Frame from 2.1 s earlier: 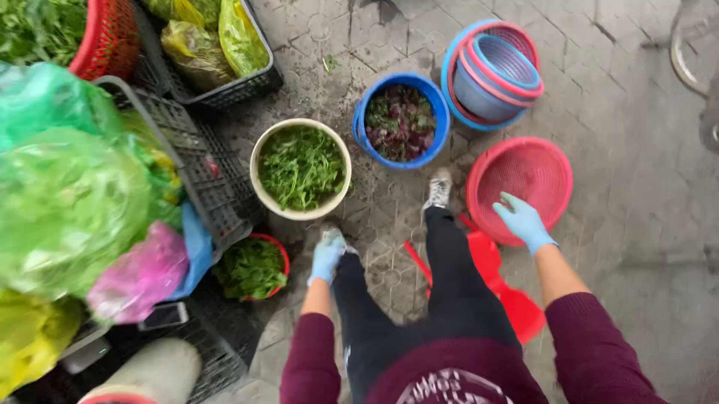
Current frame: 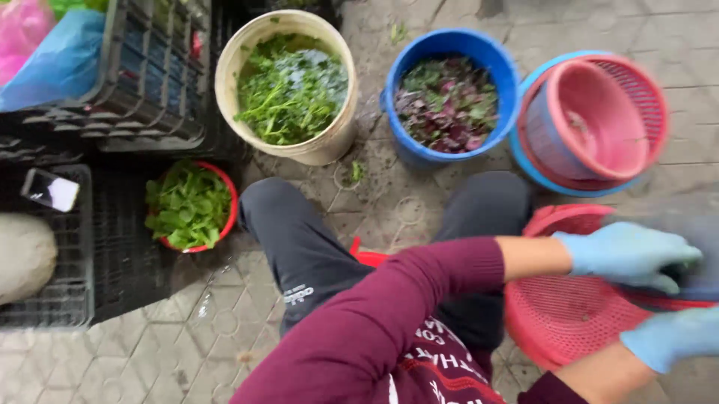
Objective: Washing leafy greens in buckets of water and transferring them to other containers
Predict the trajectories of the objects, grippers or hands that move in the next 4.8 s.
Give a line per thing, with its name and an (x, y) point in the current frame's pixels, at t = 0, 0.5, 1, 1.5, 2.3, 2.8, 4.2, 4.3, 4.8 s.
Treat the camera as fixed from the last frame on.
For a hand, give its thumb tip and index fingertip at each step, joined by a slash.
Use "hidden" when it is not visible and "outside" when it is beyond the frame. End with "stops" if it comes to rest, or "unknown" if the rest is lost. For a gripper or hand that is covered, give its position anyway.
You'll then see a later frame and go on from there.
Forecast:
large light blue colander: (674, 241) (678, 137) (500, 62) (457, 75) stops
small teal colander: (688, 287) outside (588, 299) (530, 313) stops
pink fine-mesh colander: (674, 294) (701, 238) (594, 315) hidden hidden hidden hidden hidden hidden
large bunch of green stemmed greens: (286, 95) (286, 95) (286, 95) (286, 95) (303, 102) (284, 101) (305, 89) (299, 90) (310, 107)
left hand: (670, 282)/(676, 268) (614, 166)/(615, 161) (424, 102)/(429, 105) (335, 84)/(344, 101) (160, 73)/(169, 59) (149, 76)/(158, 63) (326, 140)/(320, 133) (330, 141)/(323, 135) (342, 152)/(336, 153)
right hand: outside outside (533, 291)/(545, 291) (549, 118)/(564, 96) (325, 93)/(321, 46) (334, 117)/(299, 70) (353, 94)/(322, 36) (328, 103)/(312, 38) (308, 111)/(319, 87)

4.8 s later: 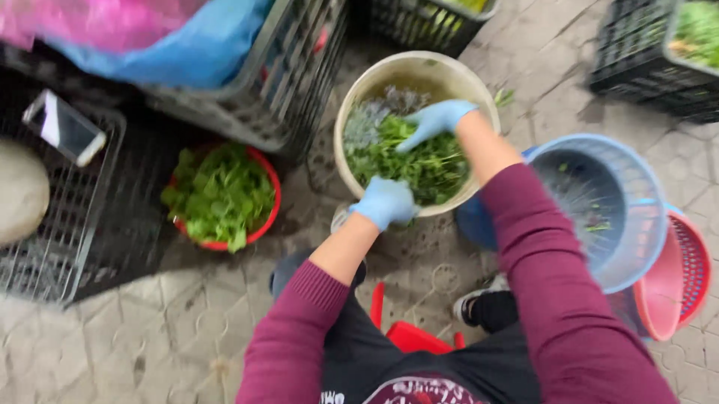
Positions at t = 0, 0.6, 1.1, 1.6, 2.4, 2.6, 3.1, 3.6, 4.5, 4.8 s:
large bunch of green stemmed greens: (413, 159) (407, 167) (394, 146) (404, 174) (393, 162) (397, 143) (468, 84) (522, 85) (565, 209) (552, 200)
left hand: (414, 208)/(401, 200) (441, 219)/(413, 207) (435, 231)/(408, 215) (392, 138)/(380, 148) (368, 116)/(364, 109) (361, 121)/(354, 114) (361, 116)/(353, 107) (375, 116)/(364, 107) (554, 196)/(536, 168) (558, 194)/(518, 174)
right hand: (399, 153)/(408, 122) (396, 171)/(399, 150) (388, 119)/(397, 108) (376, 170)/(371, 158) (375, 174)/(366, 149) (392, 159)/(386, 132) (480, 90)/(483, 39) (584, 63)/(595, 33) (597, 196)/(598, 213) (556, 195)/(560, 188)

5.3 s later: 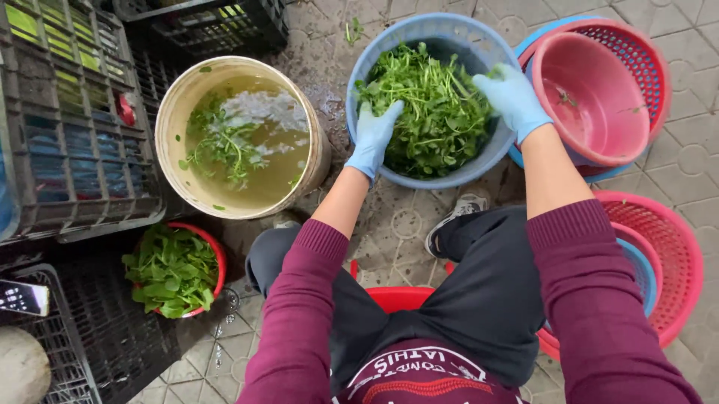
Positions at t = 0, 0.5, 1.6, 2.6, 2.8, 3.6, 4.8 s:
large bunch of green stemmed greens: (427, 109) (437, 103) (399, 126) (399, 126) (399, 126) (399, 126) (442, 125)
small handful of green stemmed greens: (225, 140) (225, 140) (225, 140) (206, 148) (200, 158) (310, 84) hidden
left hand: (398, 106)/(384, 98) (392, 124)/(385, 89) (117, 164)/(79, 146) (55, 211)/(43, 199) (62, 209)/(53, 196) (95, 182)/(93, 169) (426, 128)/(416, 118)
right hand: (476, 84)/(480, 74) (480, 88)/(481, 63) (337, 116)/(331, 82) (180, 137)/(221, 136) (181, 144)/(187, 145) (308, 47)/(296, 25) (459, 124)/(482, 89)

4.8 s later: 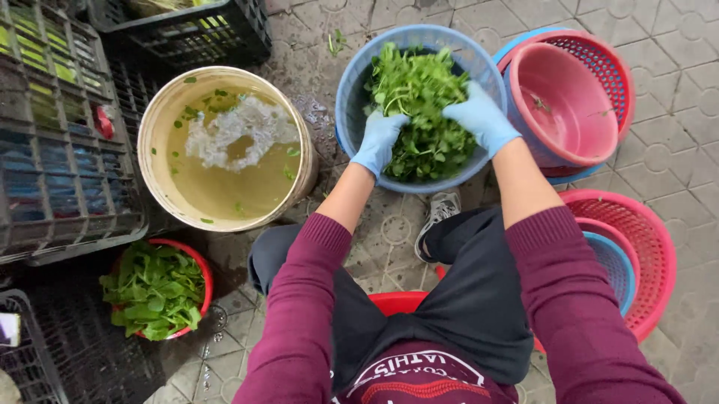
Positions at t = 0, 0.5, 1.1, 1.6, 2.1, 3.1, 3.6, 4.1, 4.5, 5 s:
large light blue colander: (420, 109) (420, 109) (429, 98) outside outside outside stops
small teal colander: (609, 275) (609, 275) (609, 275) (609, 275) (609, 275) (609, 275) (561, 282) outside outside outside
pink fine-mesh colander: (621, 249) (621, 249) (621, 249) (621, 249) (621, 249) (621, 249) (621, 249) (621, 249) (621, 249) (593, 297)
large bunch of green stemmed greens: (420, 112) (413, 110) (407, 116) outside hidden hidden hidden hidden hidden outside
left hand: (405, 115)/(395, 106) (399, 129)/(384, 104) (342, 148)/(336, 129) (316, 139)/(304, 124) (312, 142)/(292, 126) (346, 172)/(348, 144) (356, 182)/(358, 156) (340, 182)/(338, 156) (339, 181)/(333, 156) (319, 181)/(311, 162)
right hand: (436, 109)/(457, 73) (472, 98)/(480, 72) (506, 97)/(502, 95) (392, 29)/outside outside (622, 241)/(639, 237) (498, 260)/(515, 262) (615, 369)/(622, 374) (583, 333)/(603, 352) (530, 259)/(543, 265)

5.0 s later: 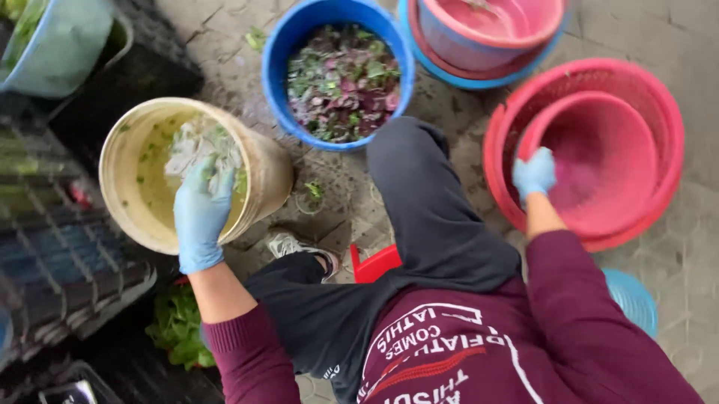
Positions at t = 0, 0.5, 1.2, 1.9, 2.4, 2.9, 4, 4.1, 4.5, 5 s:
pink fine-mesh colander: (590, 163) (432, 172) (127, 191) stops
bunch of purple and green leaves: (343, 83) (343, 83) (343, 83) (321, 100) (295, 98) (330, 88) (308, 90) (310, 88) (319, 90) (316, 79)
left hand: (231, 171)/(216, 158) (94, 196)/(69, 188) (126, 224)/(86, 229) (239, 149)/(216, 125) (265, 103)/(250, 87) (297, 76)/(278, 87) (289, 80)/(287, 78) (289, 78)/(280, 79) (286, 74)/(271, 98) (306, 70)/(302, 67)

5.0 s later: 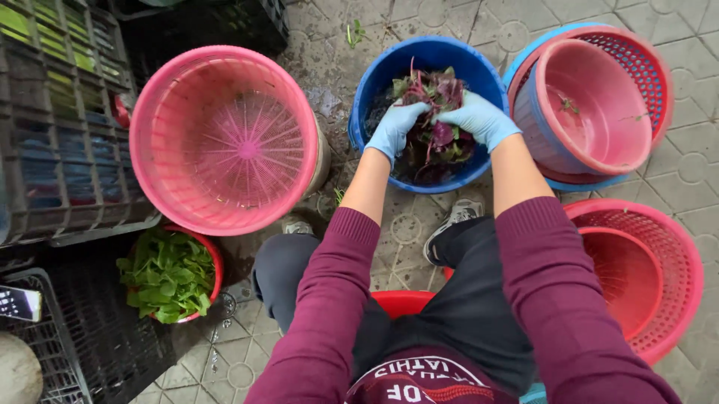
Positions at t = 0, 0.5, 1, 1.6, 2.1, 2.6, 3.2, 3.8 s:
bunch of purple and green leaves: (433, 118) (464, 56) (450, 65) (214, 110) (230, 128) (229, 121) (227, 126) (233, 128)
left hand: (426, 103)/(420, 96) (452, 68)/(454, 56) (430, 68)/(433, 52) (171, 147)/(165, 124) (166, 150)/(151, 130) (156, 168)/(120, 111) (178, 138)/(163, 147) (203, 173)/(216, 157)
right hand: (434, 119)/(435, 89) (469, 88)/(470, 53) (446, 83)/(449, 53) (186, 120)/(158, 72) (202, 98)/(172, 71) (223, 100)/(210, 83) (226, 134)/(197, 115) (230, 156)/(192, 123)

